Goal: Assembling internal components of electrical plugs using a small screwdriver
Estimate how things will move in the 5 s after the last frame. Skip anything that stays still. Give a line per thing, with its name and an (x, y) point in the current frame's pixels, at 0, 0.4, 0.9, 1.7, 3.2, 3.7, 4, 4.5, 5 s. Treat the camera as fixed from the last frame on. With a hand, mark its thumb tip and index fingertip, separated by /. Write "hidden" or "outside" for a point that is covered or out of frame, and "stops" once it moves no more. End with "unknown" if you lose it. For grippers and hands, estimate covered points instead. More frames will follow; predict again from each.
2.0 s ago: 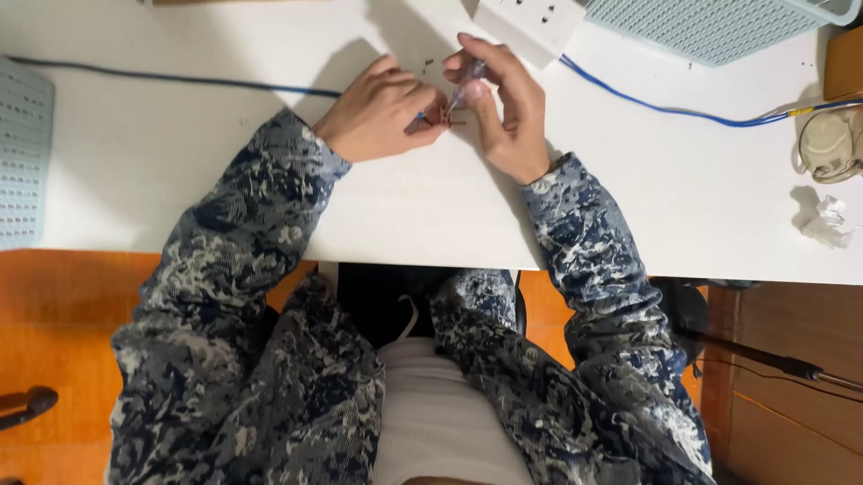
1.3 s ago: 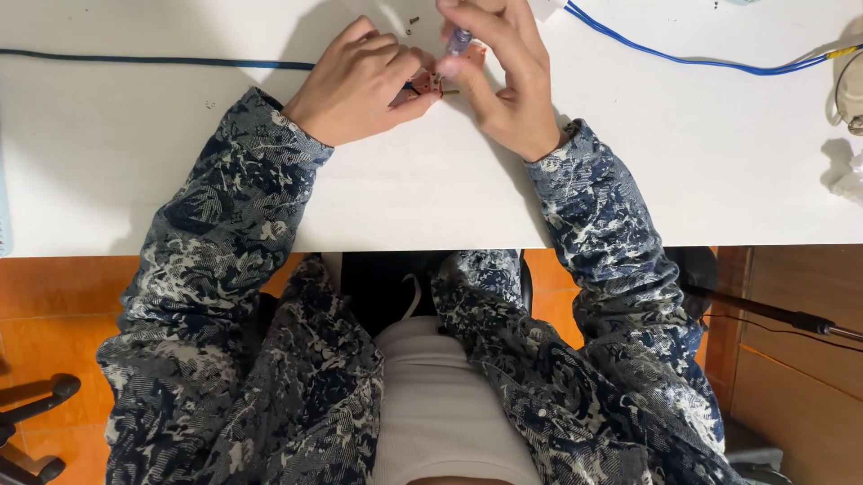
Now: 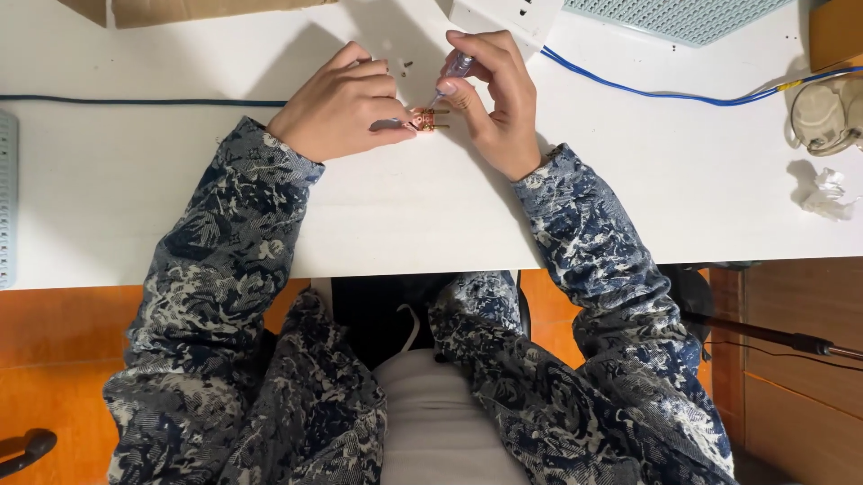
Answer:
small clear-handled screwdriver: (450, 74) (452, 65) (440, 89) stops
right hand: (448, 77)/(452, 39) (460, 68)/(452, 17) (436, 85)/(431, 60) (450, 88)/(439, 42) (440, 90)/(438, 48) (452, 84)/(441, 39) (446, 86)/(439, 42) (448, 85)/(437, 45) (439, 87)/(431, 50)

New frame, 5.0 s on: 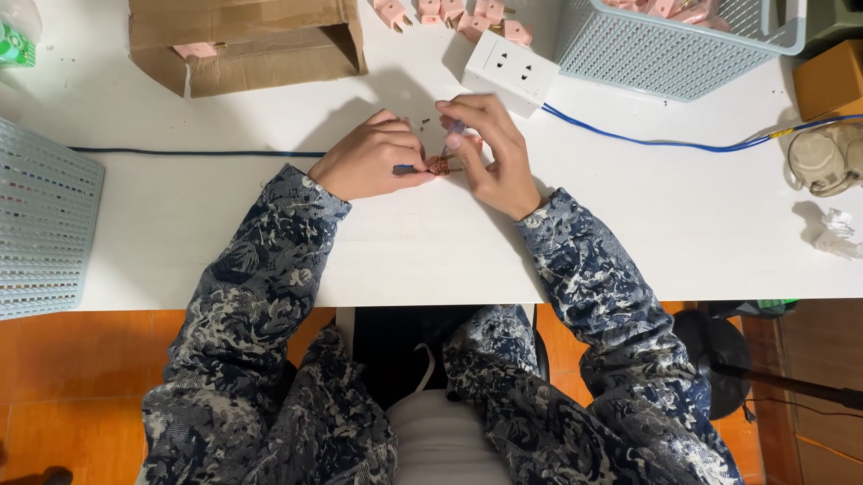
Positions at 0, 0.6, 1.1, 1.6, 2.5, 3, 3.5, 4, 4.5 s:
small clear-handled screwdriver: (453, 133) (454, 121) (450, 127) (453, 123) (454, 121) (453, 121) (451, 123) (476, 106) (473, 116)
right hand: (449, 133)/(442, 103) (458, 122)/(447, 89) (445, 127)/(443, 100) (460, 127)/(450, 88) (454, 125)/(447, 86) (451, 120)/(448, 89) (455, 122)/(448, 86) (466, 112)/(459, 86) (461, 122)/(447, 111)

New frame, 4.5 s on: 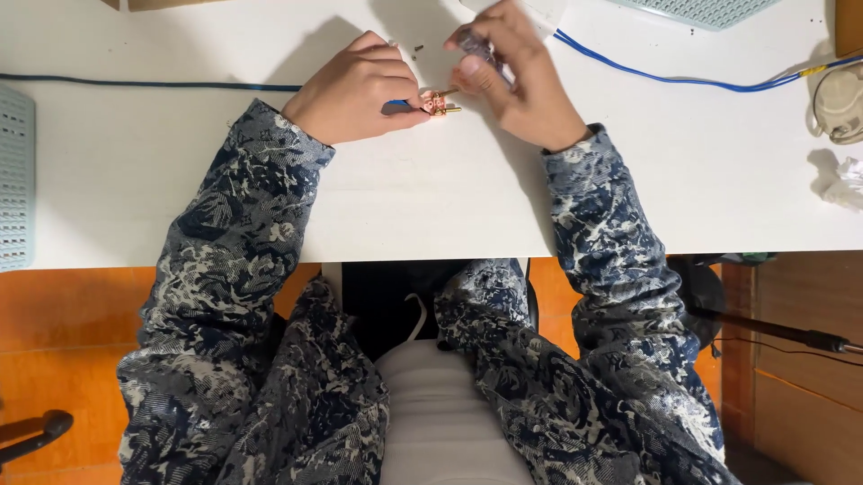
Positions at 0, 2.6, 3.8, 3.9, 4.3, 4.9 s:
small clear-handled screwdriver: (479, 51) (456, 51) (452, 55) (453, 52) (459, 47) (465, 58)
dark blue cable with stripped end: (185, 84) (195, 84) (195, 84) (195, 84) (195, 84) (200, 73)
left hand: (432, 112)/(413, 107) outside unknown
right hand: (465, 59)/(448, 44) (454, 55)/(435, 15) (451, 57)/(437, 19) (450, 54)/(440, 13) (463, 51)/(451, 18) (474, 62)/(458, 30)

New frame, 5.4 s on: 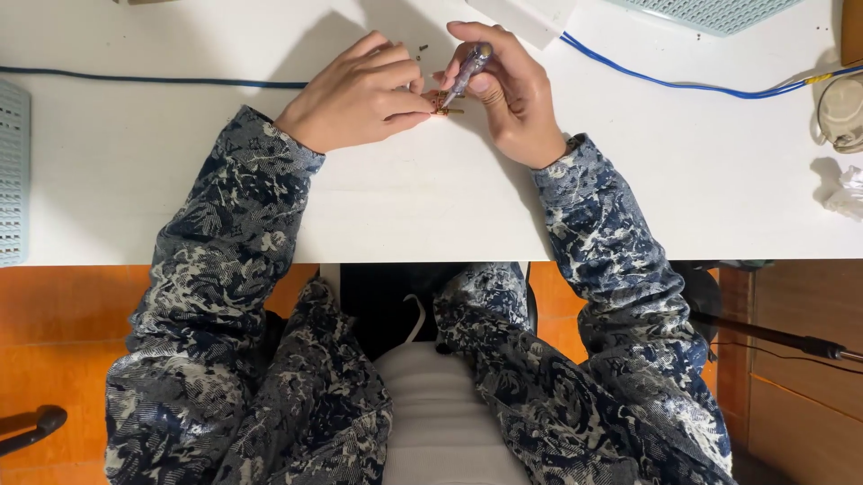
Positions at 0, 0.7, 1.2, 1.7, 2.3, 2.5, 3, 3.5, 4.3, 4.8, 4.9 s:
right hand: (476, 74)/(455, 27) (473, 79)/(451, 41) (473, 77)/(452, 32) (472, 72)/(454, 30) (464, 78)/(454, 38) (450, 86)/(444, 48) (449, 86)/(442, 53) (468, 77)/(451, 42) (464, 79)/(448, 44) (452, 83)/(443, 52) (459, 80)/(450, 48)

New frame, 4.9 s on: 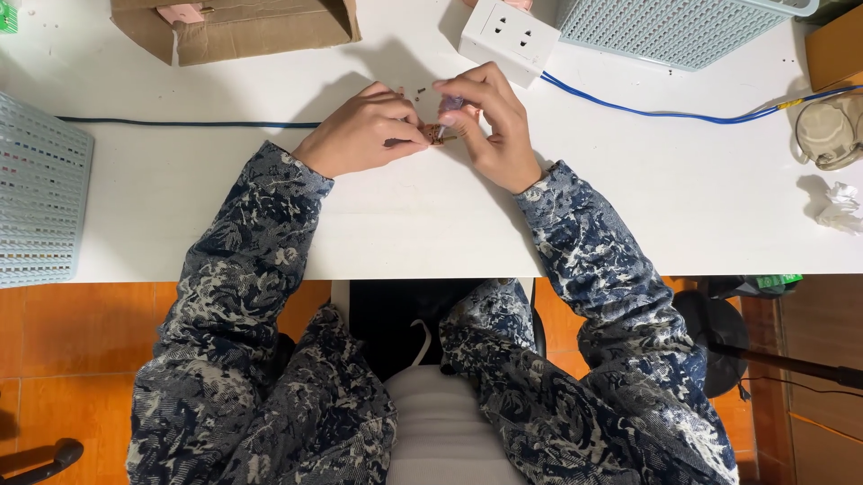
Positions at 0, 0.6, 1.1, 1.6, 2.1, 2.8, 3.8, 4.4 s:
small clear-handled screwdriver: (448, 112) (448, 111) (453, 105) (460, 97) (461, 126) (461, 131) (464, 120) (463, 120)
left hand: (425, 146)/(427, 145) (424, 146)/(426, 146) (423, 149)/(429, 141) (425, 146)/(428, 141) (424, 145)/(428, 144) (427, 140)/(421, 145) (429, 148)/(428, 134) (423, 142)/(423, 124)
right hand: (448, 112)/(440, 86) (446, 114)/(438, 82) (452, 105)/(444, 75) (471, 100)/(462, 63) (435, 139)/(443, 125) (440, 144)/(443, 134) (443, 128)/(448, 117) (441, 128)/(445, 121)

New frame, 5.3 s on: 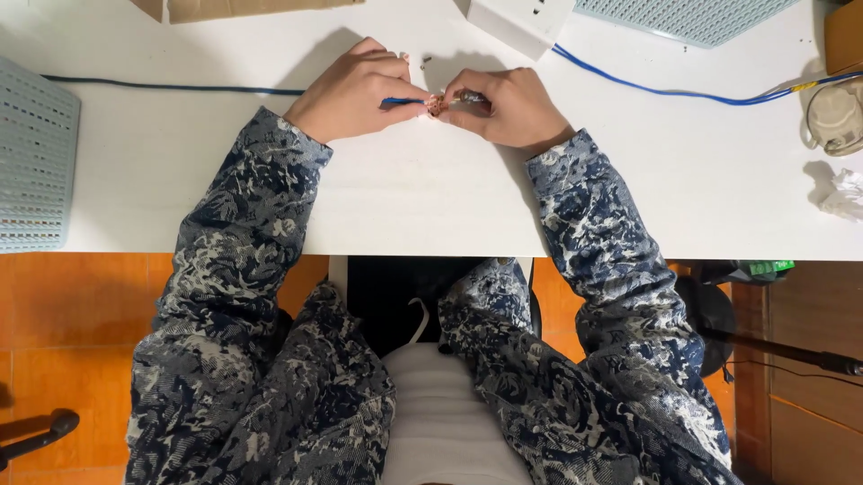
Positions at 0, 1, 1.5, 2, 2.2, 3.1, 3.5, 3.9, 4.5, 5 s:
dark blue cable with stripped end: (213, 89) (219, 91) (210, 85) (199, 74) (199, 74) (211, 77) stops
brass plug pin: hidden hidden hidden hidden hidden (448, 99) (448, 99) (445, 103) (442, 92) (438, 66)
left hand: (423, 108)/(430, 100) (417, 108)/(428, 101) (408, 112)/(426, 97) (377, 87)/(387, 79) (371, 87)/(379, 65) (427, 108)/(431, 88) (436, 109)/(440, 86) (439, 110)/(440, 98) (436, 97)/(436, 89) (429, 70)/(426, 64)
right hand: (439, 117)/(446, 103) (440, 119)/(443, 95) (438, 116)/(442, 98) (439, 117)/(444, 91) (440, 119)/(442, 84) (452, 113)/(455, 105) (447, 115)/(456, 106) (445, 115)/(453, 104) (448, 96)/(450, 88) (446, 93)/(451, 82)

